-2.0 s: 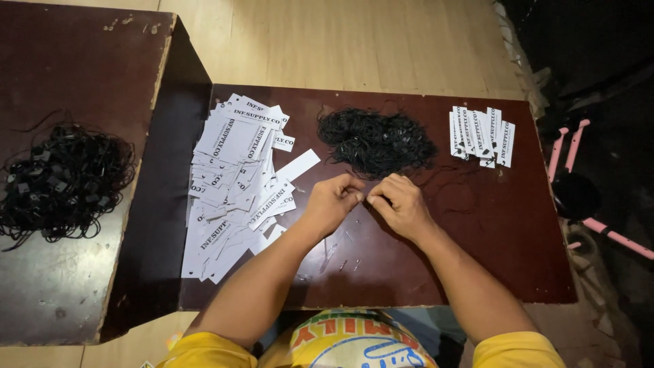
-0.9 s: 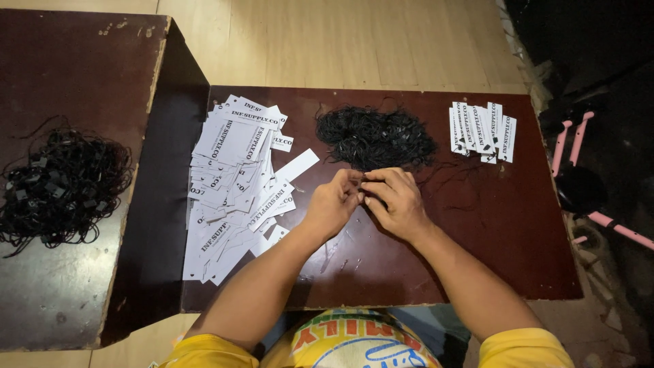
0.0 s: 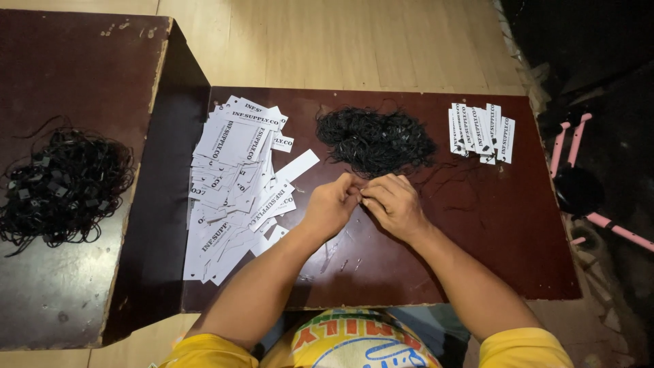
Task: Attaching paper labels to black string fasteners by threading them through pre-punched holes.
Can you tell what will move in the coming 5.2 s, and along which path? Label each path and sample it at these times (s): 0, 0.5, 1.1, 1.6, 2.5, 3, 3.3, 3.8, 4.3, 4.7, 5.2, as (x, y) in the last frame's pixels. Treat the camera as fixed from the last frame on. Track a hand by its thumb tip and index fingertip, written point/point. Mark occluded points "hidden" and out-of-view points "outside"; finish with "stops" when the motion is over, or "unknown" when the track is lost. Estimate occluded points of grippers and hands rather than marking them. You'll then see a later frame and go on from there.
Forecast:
black string fastener: (360, 192) (362, 193) (364, 193) (366, 193) (366, 190) (349, 200) (339, 206) (321, 216) stops
small stack of white labels: (257, 119) (257, 119) (257, 119) (257, 119) (257, 119) (257, 119) (257, 119) (257, 119) (257, 119) (264, 118) (286, 144)
left hand: (360, 199)/(363, 185) (362, 198)/(366, 186) (362, 196)/(371, 182) (364, 193)/(366, 176) (390, 203)/(396, 207) (286, 93)/(296, 96) (306, 103)/(297, 117) (305, 172)/(295, 156) (264, 163)/(247, 151) (264, 132)/(260, 107) (277, 138)/(280, 135)
right hand: (362, 199)/(362, 195) (362, 199)/(365, 198) (364, 197)/(370, 200) (367, 193)/(370, 197) (366, 187)/(369, 192) (324, 247)/(325, 252) (309, 236)/(306, 242) (326, 209)/(328, 213) (327, 208)/(328, 213) (327, 209)/(328, 213) (331, 205)/(331, 209)

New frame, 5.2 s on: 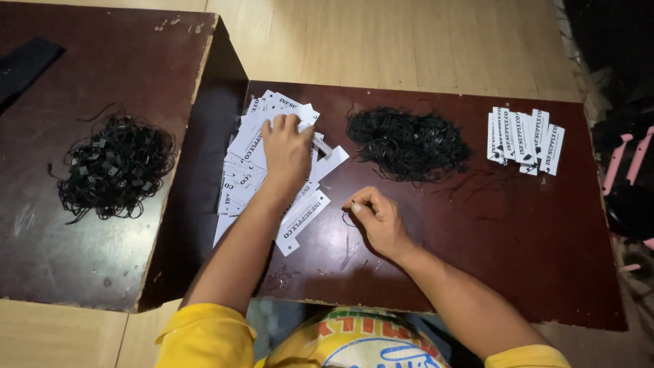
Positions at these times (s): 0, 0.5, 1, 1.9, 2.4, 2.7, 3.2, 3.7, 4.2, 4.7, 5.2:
black string fastener: (347, 215) (351, 210) (353, 207) (382, 180) (379, 190) (373, 188) (372, 187) (370, 186) (364, 188) (360, 186) (367, 191)
white printed paper label: hidden (329, 155) (330, 146) (364, 186) (370, 192) (363, 194) (354, 211) (356, 205) (348, 215) (368, 160) (391, 148)
small stack of white labels: (316, 141) (306, 139) (304, 155) stops
left hand: (308, 135)/(312, 131) (324, 153)/(335, 152) (326, 166)/(336, 141) (360, 198)/(371, 173) (368, 196)/(378, 180) (367, 186)/(374, 186) (369, 191)/(369, 189) (366, 189)/(365, 188) (352, 175)/(354, 178) (315, 151)/(318, 158) (350, 170)/(351, 175)
right hand: (356, 204)/(355, 209) (362, 198)/(361, 203) (364, 194)/(363, 200) (382, 180)/(385, 185) (383, 183)/(384, 188) (377, 188)/(378, 192) (372, 190)/(372, 196) (369, 193)/(373, 186) (367, 197)/(372, 196) (382, 184)/(387, 180) (397, 172)/(397, 168)

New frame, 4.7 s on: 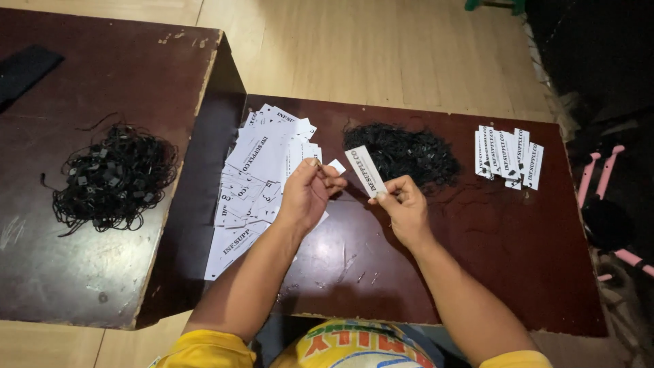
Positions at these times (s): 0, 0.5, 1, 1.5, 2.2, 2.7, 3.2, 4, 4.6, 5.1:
black string fastener: (358, 196) (365, 201) (380, 195) (418, 183) (443, 178) (499, 180) (499, 182) (501, 181) hidden hidden
white printed paper label: (366, 172) (387, 161) (399, 152) (421, 141) (447, 140) (514, 151) (515, 154) (506, 156) stops
left hand: (315, 162)/(318, 169) (350, 181)/(350, 185) (360, 196)/(359, 199) (370, 218)/(373, 210) (376, 206)/(378, 183) (373, 208)/(376, 189) stops
right hand: (378, 195)/(383, 191) (393, 184)/(393, 180) (409, 175)/(410, 174) (425, 172)/(428, 166) (450, 171)/(458, 159) (511, 179)/(520, 174) (511, 181)/(520, 177) (513, 181)/(520, 176) (488, 176)/(500, 166) (419, 195)/(417, 187)

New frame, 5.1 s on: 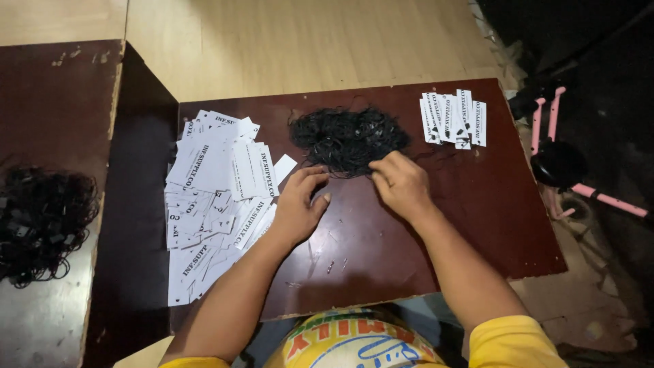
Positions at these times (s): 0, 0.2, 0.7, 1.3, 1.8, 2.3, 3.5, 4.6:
left hand: (328, 196)/(328, 177) (328, 194)/(329, 177) (352, 190)/(353, 174) (366, 188)/(370, 178) (365, 188)/(369, 180) (363, 188)/(364, 180) (365, 187)/(369, 177) (368, 191)/(370, 175)
right hand: (374, 174)/(371, 166) (390, 166)/(386, 162) (399, 168)/(398, 162) (385, 170)/(380, 165) (381, 174)/(378, 169) (385, 171)/(385, 170) (384, 175)/(382, 175) (379, 178)/(382, 174)

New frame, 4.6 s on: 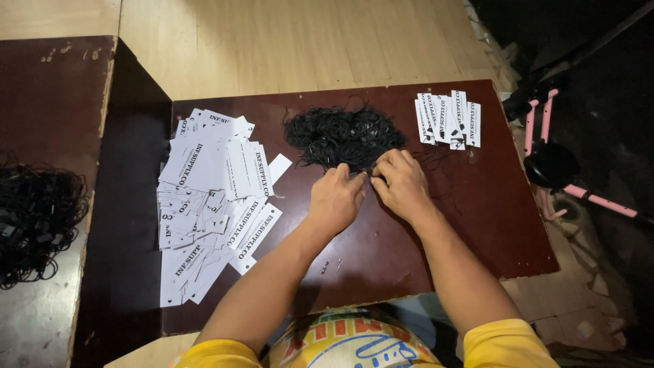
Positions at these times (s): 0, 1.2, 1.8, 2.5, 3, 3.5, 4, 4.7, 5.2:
black string fastener: hidden (380, 165) (378, 166) (392, 159) (384, 162) (386, 162) (377, 163) (389, 165) (405, 157)
left hand: (363, 192)/(365, 176) (361, 195)/(362, 176) (366, 193)/(370, 168) (362, 189)/(365, 173) (365, 190)/(375, 169) (363, 190)/(367, 175) (372, 199)/(377, 180) (363, 187)/(366, 167) (368, 175)/(364, 174)
right hand: (374, 179)/(377, 175) (386, 161)/(383, 160) (386, 165)/(380, 161) (400, 159)/(397, 154) (393, 162)/(387, 157) (393, 162)/(388, 154) (382, 164)/(379, 163) (394, 160)/(393, 155) (419, 157)/(414, 152)

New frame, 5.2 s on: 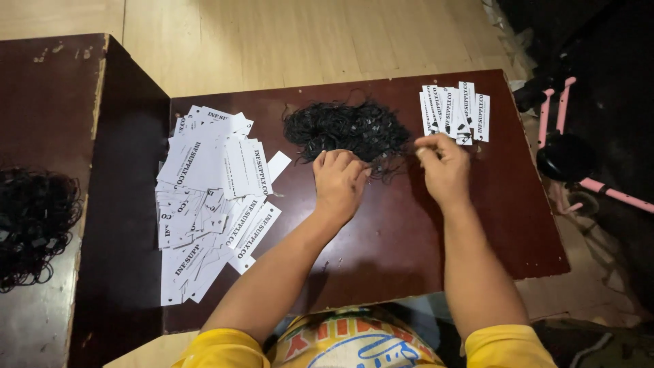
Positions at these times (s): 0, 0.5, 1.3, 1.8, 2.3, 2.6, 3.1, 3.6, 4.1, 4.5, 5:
black string fastener: (409, 152) (373, 177) (390, 165) (371, 173) (340, 195) (338, 196) (342, 201) (338, 201) (341, 197) (336, 202) (309, 247)
left hand: (370, 171)/(366, 170) (372, 172)/(369, 171) (366, 168)/(364, 168) (357, 175)/(356, 170) (343, 197)/(347, 188) (340, 199)/(344, 183) (340, 202)/(339, 194) (337, 198)/(342, 177) (342, 197)/(347, 178) (296, 166)/(279, 160) (268, 172)/(247, 167)
right hand: (423, 152)/(418, 146) (372, 183)/(368, 165) (408, 163)/(413, 175) (382, 171)/(393, 185) (343, 197)/(339, 191) (341, 198)/(336, 189) (343, 202)/(342, 203) (339, 204)/(339, 203) (344, 204)/(345, 203) (339, 202)/(340, 208) (311, 247)/(316, 248)

